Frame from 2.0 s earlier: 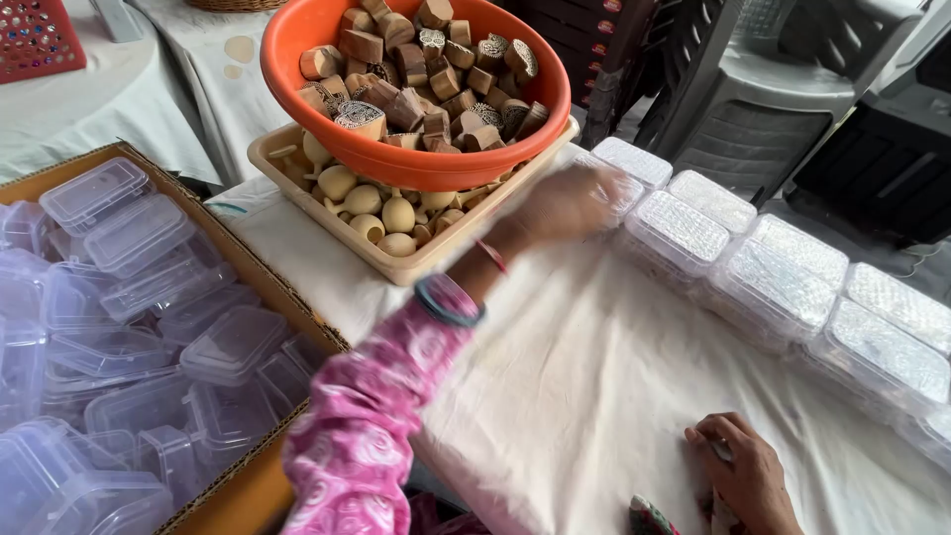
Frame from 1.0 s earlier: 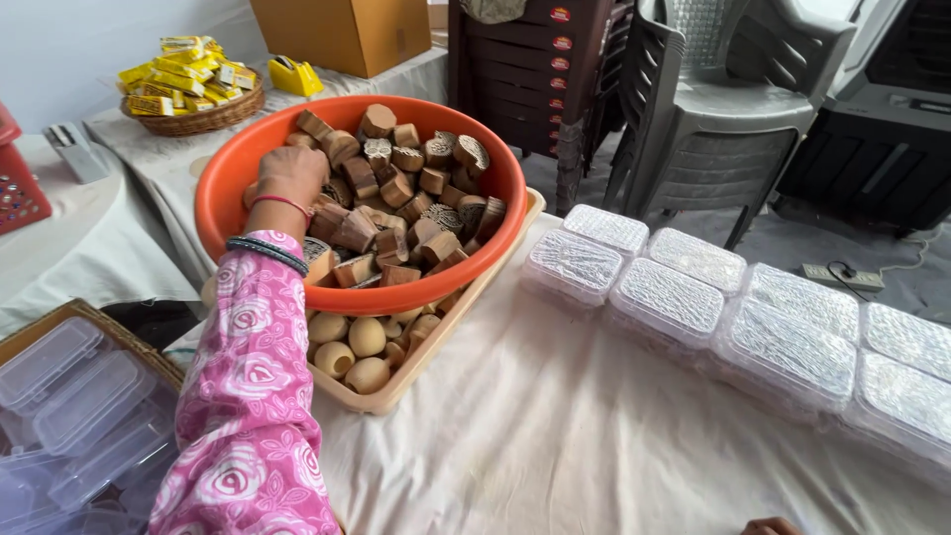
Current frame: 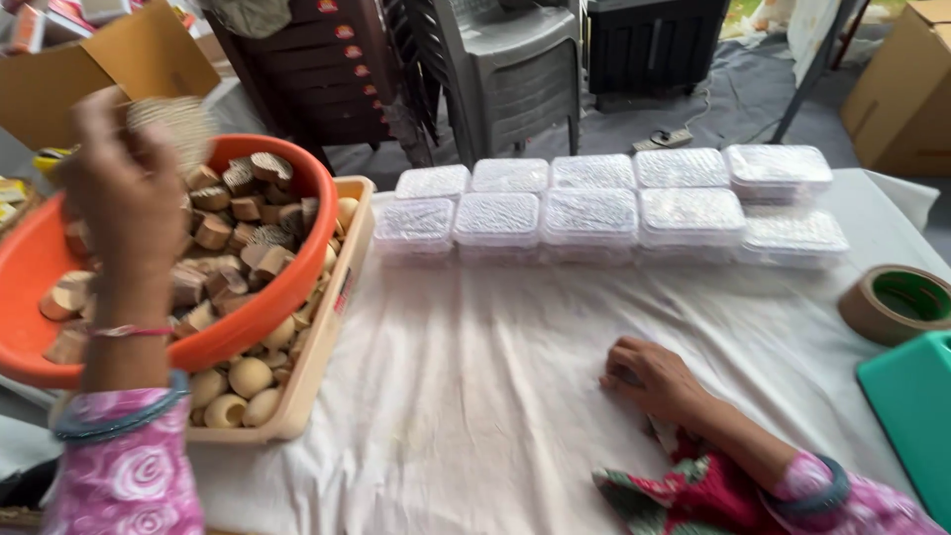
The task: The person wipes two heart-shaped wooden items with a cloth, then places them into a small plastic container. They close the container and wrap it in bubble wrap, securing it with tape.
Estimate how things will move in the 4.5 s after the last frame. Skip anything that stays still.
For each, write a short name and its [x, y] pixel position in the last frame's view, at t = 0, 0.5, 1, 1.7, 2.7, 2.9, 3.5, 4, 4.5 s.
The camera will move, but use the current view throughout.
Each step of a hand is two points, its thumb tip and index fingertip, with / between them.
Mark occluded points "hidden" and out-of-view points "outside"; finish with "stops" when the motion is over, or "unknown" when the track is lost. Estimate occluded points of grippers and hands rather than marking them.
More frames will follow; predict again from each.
carved heart-shaped wooden block: [169, 137] [597, 331] [604, 334] [593, 341] [594, 321] [602, 329] [595, 330] [593, 330] [602, 345]
red and green patterned cloth: [691, 487] [671, 473] [688, 397] [604, 317] [623, 345] [640, 346] [631, 334] [622, 341] [626, 347]
left hand: [151, 139]/[137, 109] [593, 316]/[594, 306] [626, 375]/[587, 294] [608, 364]/[576, 281] [607, 341]/[595, 304] [618, 352]/[613, 316] [613, 356]/[570, 279] [609, 352]/[558, 276] [607, 356]/[578, 289]
right hand: [603, 382]/[615, 374] [678, 525]/[649, 427] [722, 391]/[706, 351] [621, 329]/[610, 307] [621, 334]/[616, 312] [634, 328]/[631, 313] [636, 323]/[638, 309] [622, 338]/[617, 314] [624, 338]/[613, 321]

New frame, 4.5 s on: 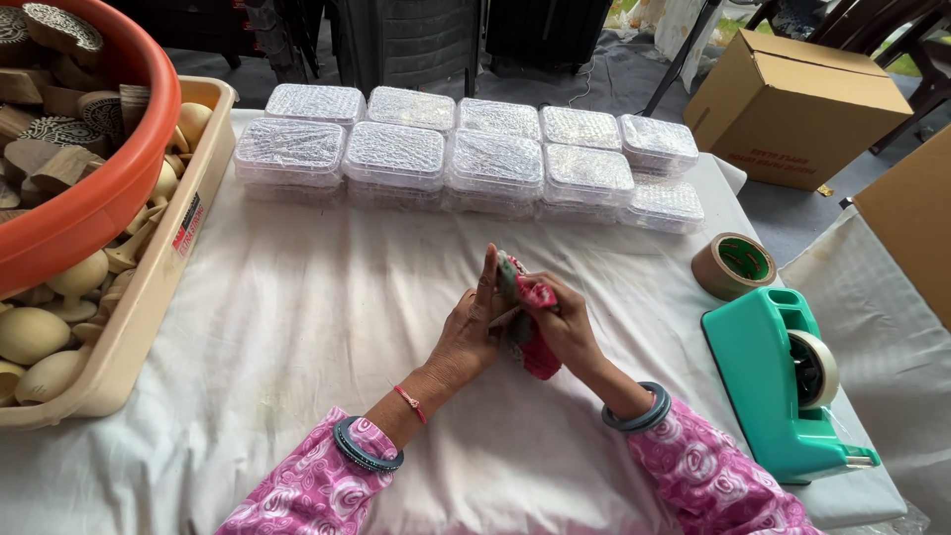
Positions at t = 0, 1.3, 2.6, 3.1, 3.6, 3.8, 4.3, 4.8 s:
carved heart-shaped wooden block: [504, 309] [478, 283] [463, 277] [508, 294] [492, 289] [469, 275] [500, 287] [488, 275]
red and green patterned cloth: [530, 312] [510, 288] [475, 330] [531, 299] [532, 301] [492, 320] [537, 304] [527, 321]
left hand: [505, 320]/[486, 249] [485, 282]/[488, 266] [439, 263]/[454, 261] [497, 289]/[509, 269] [490, 284]/[483, 273] [465, 278]/[464, 268] [498, 291]/[494, 271] [507, 301]/[481, 252]
right hand: [526, 303]/[516, 285] [521, 321]/[516, 281] [490, 363]/[469, 329] [507, 315]/[513, 277] [526, 299]/[532, 276] [495, 346]/[486, 311] [518, 302]/[528, 274] [522, 311]/[518, 298]

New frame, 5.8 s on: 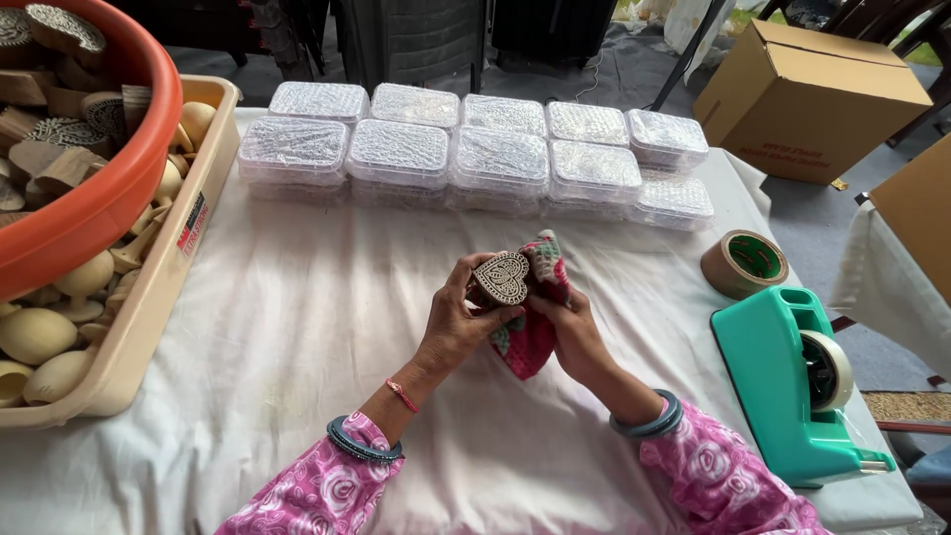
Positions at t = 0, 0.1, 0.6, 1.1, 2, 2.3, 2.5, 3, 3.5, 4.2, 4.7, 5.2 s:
carved heart-shaped wooden block: [502, 278] [499, 276] [524, 300] [519, 296] [503, 286] [507, 296] [505, 293] [498, 288] [520, 306] [498, 296] stops
red and green patterned cloth: [532, 315] [530, 319] [524, 337] [551, 282] [533, 342] [540, 295] [540, 307] [542, 287] [545, 302] [525, 310] [528, 329] [524, 316]
left hand: [522, 310]/[501, 257] [522, 306]/[494, 253] [533, 343]/[523, 277] [532, 322]/[501, 273] [501, 289]/[492, 245] [514, 306]/[493, 239] [506, 304]/[479, 237] [499, 304]/[481, 235] [523, 320]/[501, 244] [526, 309]/[491, 267] [503, 287]/[511, 292] [495, 281]/[497, 276]
right hand: [536, 299]/[525, 279] [528, 308]/[519, 286] [558, 278]/[526, 271] [531, 307]/[532, 277] [513, 321]/[514, 310] [553, 294]/[547, 275] [542, 302]/[533, 282] [558, 290]/[553, 268] [558, 306]/[533, 278] [504, 331]/[511, 282] [509, 334]/[530, 305] [500, 328]/[522, 296]

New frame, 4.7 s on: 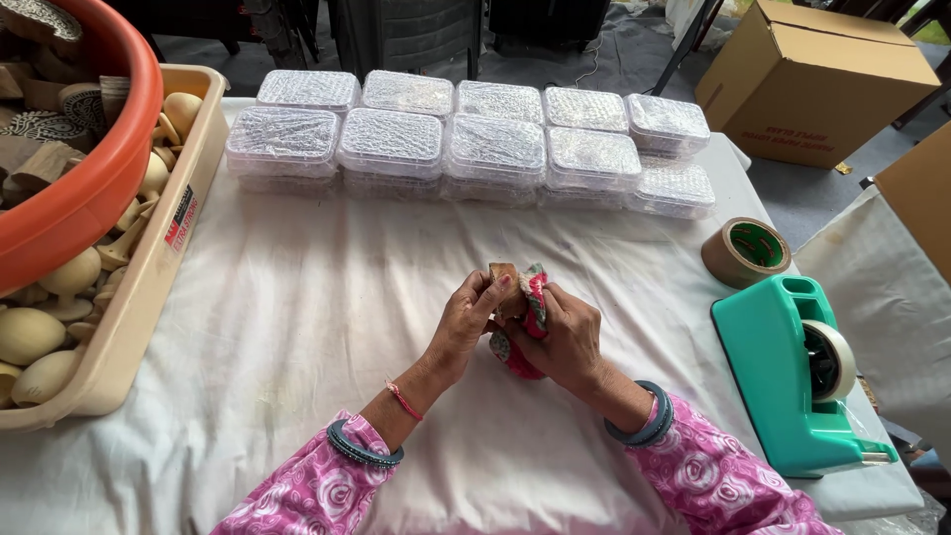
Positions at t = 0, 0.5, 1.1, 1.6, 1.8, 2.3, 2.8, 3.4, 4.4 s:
carved heart-shaped wooden block: [505, 288] [500, 288] [486, 265] [497, 264] [492, 265] [498, 300] [504, 286] [516, 285] [570, 265]
red and green patterned cloth: [528, 321] [523, 309] [546, 296] [493, 327] [530, 313] [529, 312] [534, 307] [580, 330] [592, 349]
left hand: [502, 280]/[510, 284] [493, 273]/[495, 267] [469, 268]/[471, 270] [472, 268]/[474, 277] [468, 268]/[473, 271] [493, 278]/[479, 262] [494, 309]/[491, 244] [514, 298]/[507, 265] [525, 324]/[520, 297]
right hand: [508, 327]/[529, 297] [499, 321]/[521, 288] [554, 270]/[556, 258] [505, 352]/[485, 319] [534, 306]/[525, 282] [522, 290]/[524, 262] [533, 280]/[532, 272] [574, 286]/[573, 279] [562, 283]/[582, 234]

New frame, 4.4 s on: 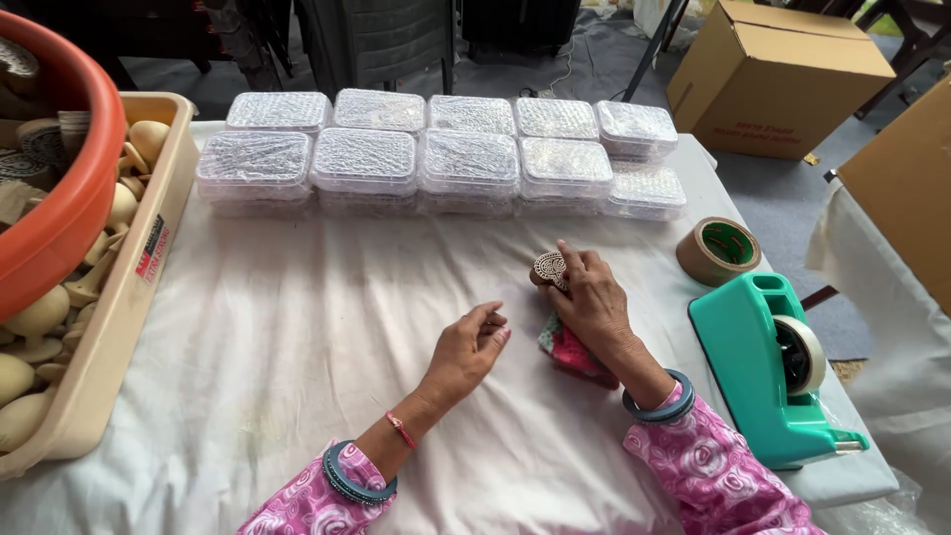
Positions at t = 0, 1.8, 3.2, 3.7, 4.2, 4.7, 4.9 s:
carved heart-shaped wooden block: hidden hidden hidden [220, 105] [452, 297] [453, 328] [453, 315]
red and green patterned cloth: [575, 352] [538, 323] hidden [538, 375] [549, 387] [555, 366] [529, 337]
left hand: [507, 332]/[501, 304] outside outside [189, 83]/[213, 98] [436, 285]/[442, 281] [461, 347]/[449, 291] [472, 323]/[452, 297]
right hand: [542, 289]/[559, 239] [556, 340]/[543, 329] unknown

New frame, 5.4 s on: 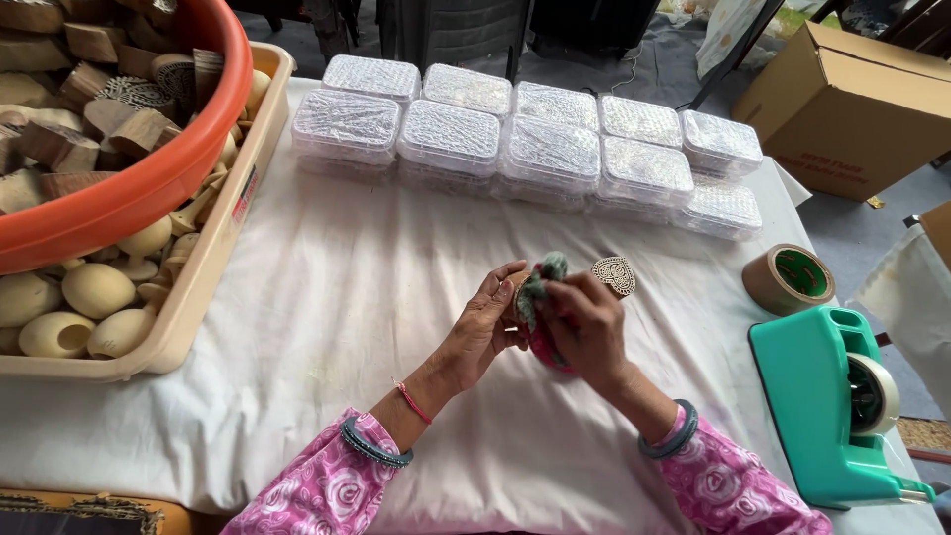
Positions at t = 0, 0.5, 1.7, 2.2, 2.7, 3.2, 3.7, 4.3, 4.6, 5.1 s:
carved heart-shaped wooden block: [516, 294] [514, 293] [509, 310] [508, 314] [529, 312] [511, 313] [528, 287] [510, 278] [521, 283] [543, 302]
red and green patterned cloth: [545, 309] [527, 321] [537, 330] [540, 327] [551, 354] [536, 339] [555, 317] [518, 318] [561, 317] [543, 340]
left hand: [506, 281]/[527, 267] [506, 286]/[529, 272] [491, 283]/[526, 312] [522, 330]/[513, 309] [535, 327]/[525, 295] [512, 296]/[525, 295] [514, 294]/[515, 301] [488, 289]/[493, 293] [499, 288]/[501, 297] [532, 315]/[525, 309]
right hand: [544, 307]/[545, 282] [544, 323]/[540, 300] [540, 310]/[542, 304] [559, 297]/[554, 283] [555, 293]/[549, 297] [524, 327]/[536, 293] [570, 293]/[568, 283] [516, 351]/[510, 333] [574, 288]/[571, 272] [569, 284]/[544, 296]

